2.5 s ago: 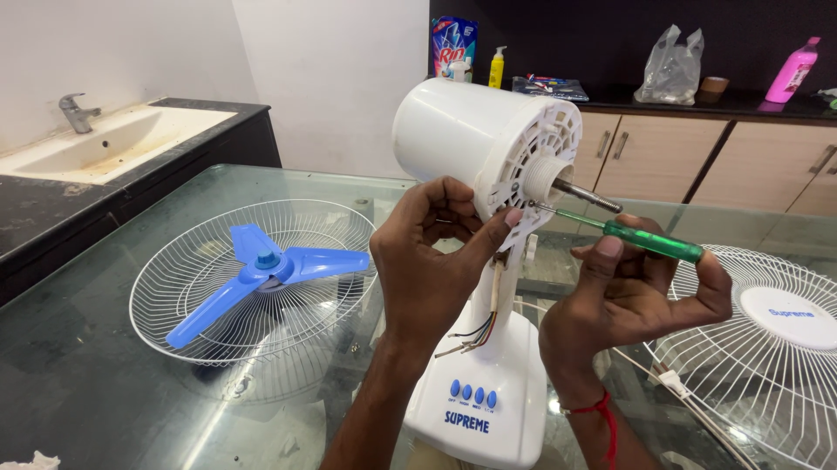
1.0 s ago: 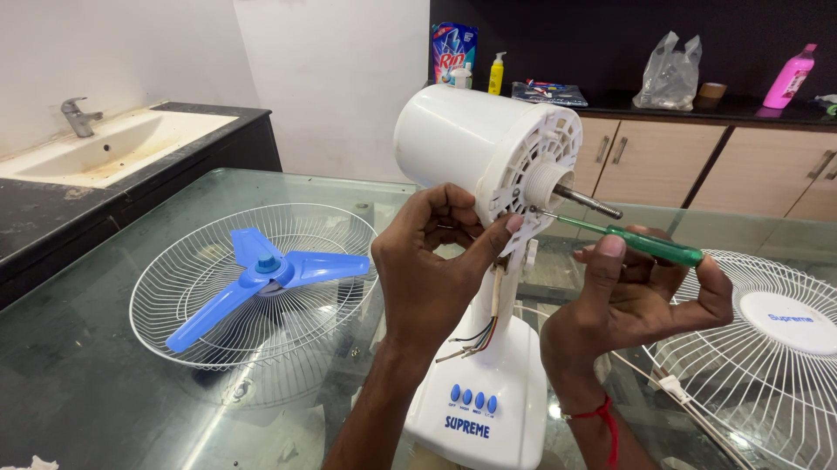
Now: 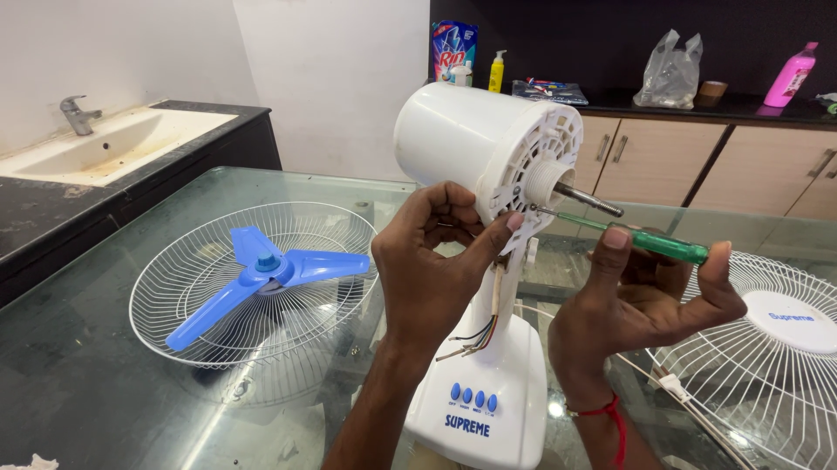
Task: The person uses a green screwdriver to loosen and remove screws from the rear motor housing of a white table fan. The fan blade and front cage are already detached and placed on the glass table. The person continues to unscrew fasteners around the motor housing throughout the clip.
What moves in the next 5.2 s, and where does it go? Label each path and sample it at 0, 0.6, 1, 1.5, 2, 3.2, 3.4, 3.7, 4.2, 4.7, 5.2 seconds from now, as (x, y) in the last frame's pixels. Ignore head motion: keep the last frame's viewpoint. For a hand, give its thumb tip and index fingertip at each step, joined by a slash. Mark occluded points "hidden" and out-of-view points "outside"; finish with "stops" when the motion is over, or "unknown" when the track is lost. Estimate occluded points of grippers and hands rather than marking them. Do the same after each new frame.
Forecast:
left hand: (511, 219)/(478, 202) (512, 221)/(479, 203) (511, 221)/(478, 203) (511, 222)/(478, 204) (511, 222)/(478, 204) (512, 218)/(471, 199) (516, 221)/(474, 205) (526, 238)/(511, 231) (529, 244)/(531, 210) (547, 256)/(534, 217) (553, 264)/(530, 215)
right hand: (616, 236)/(701, 263) (623, 229)/(704, 251) (616, 238)/(699, 258) (614, 235)/(703, 255) (615, 239)/(708, 258) (615, 238)/(703, 262) (617, 237)/(705, 260) (621, 241)/(701, 248) (620, 241)/(712, 239) (619, 240)/(720, 242) (608, 238)/(711, 242)

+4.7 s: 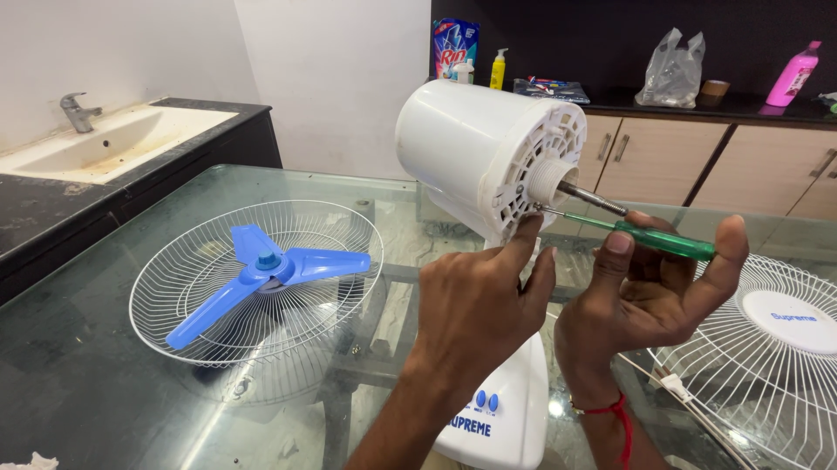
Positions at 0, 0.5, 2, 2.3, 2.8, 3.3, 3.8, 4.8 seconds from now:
green screwdriver: (634, 234) (633, 234) (632, 230) (635, 231) (636, 227) (635, 234) (625, 219) (632, 215)
left hand: (550, 254)/(536, 215) (556, 262)/(532, 213) (571, 267)/(536, 196) (568, 269)/(533, 199) (570, 270)/(533, 197) (570, 271)/(536, 199) (578, 270)/(540, 195) (586, 273)/(566, 213)
right hand: (623, 238)/(725, 240) (612, 236)/(716, 240) (607, 224)/(720, 222) (618, 227)/(730, 229) (628, 227)/(686, 210) (631, 225)/(664, 194) (650, 203)/(641, 187) (639, 198)/(633, 183)

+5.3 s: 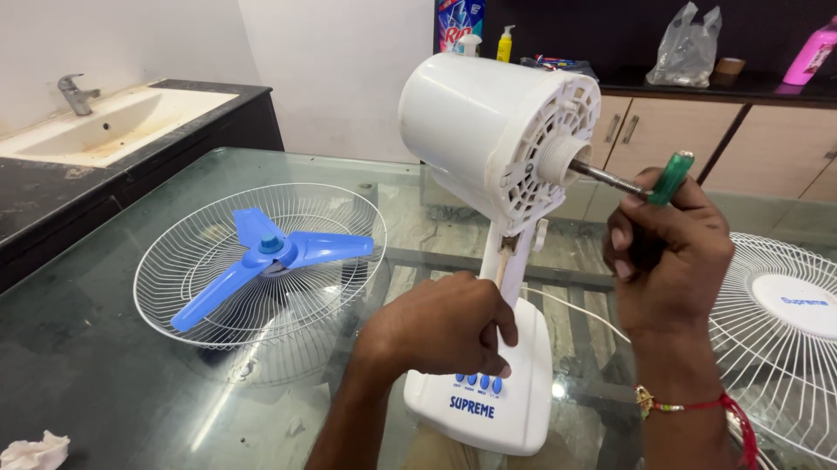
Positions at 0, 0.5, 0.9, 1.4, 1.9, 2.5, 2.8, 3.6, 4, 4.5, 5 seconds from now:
green screwdriver: (668, 181) (604, 230) (572, 293) (540, 314) (536, 296) (524, 259) (505, 262) (510, 261) stops
left hand: (502, 369)/(505, 346) (442, 308)/(436, 298) (381, 299)/(377, 291) (339, 304)/(338, 299) (354, 291)/(354, 286) (290, 247)/(278, 240) (226, 225)/(216, 226) (264, 374)/(249, 375) (281, 403)/(251, 405) (275, 404)/(275, 392) (342, 339)/(344, 320)
right hand: (642, 201)/(639, 187) (584, 255)/(576, 248) (551, 317)/(548, 301) (529, 337)/(516, 321) (518, 321)/(519, 298) (468, 272)/(530, 231) (455, 273)/(498, 226) (462, 274)/(504, 229) (462, 274)/(505, 229) (463, 274)/(506, 231) (468, 273)/(509, 237)

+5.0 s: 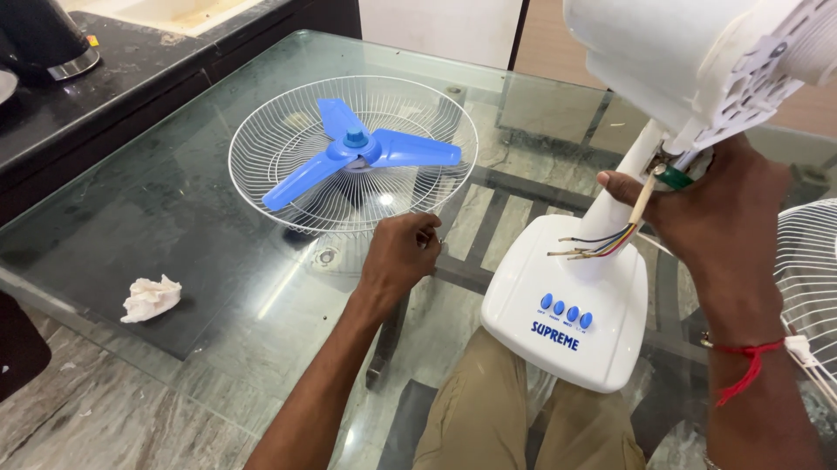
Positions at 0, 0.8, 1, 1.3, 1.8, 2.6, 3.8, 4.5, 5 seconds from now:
green screwdriver: (675, 178) (723, 178) outside outside outside outside outside outside outside
left hand: (433, 240)/(438, 221) (435, 225)/(431, 206) (463, 178)/(452, 161) (621, 48)/(603, 27) outside outside outside outside outside
right hand: (605, 185)/(670, 147) (670, 187)/(723, 143) (786, 174)/(826, 121) outside outside outside outside outside outside

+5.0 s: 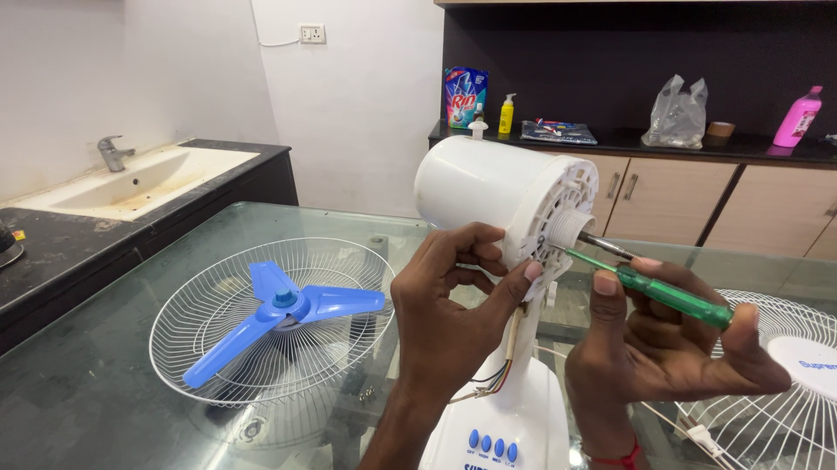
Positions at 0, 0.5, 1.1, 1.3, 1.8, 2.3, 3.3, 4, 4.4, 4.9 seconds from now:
right hand: (612, 277)/(715, 323) (634, 278)/(722, 313) (635, 276)/(721, 313) (628, 275)/(720, 311) (657, 276)/(726, 306) (663, 277)/(728, 305) (657, 277)/(726, 305) (663, 272)/(729, 301) (654, 282)/(731, 297) (658, 274)/(736, 287)

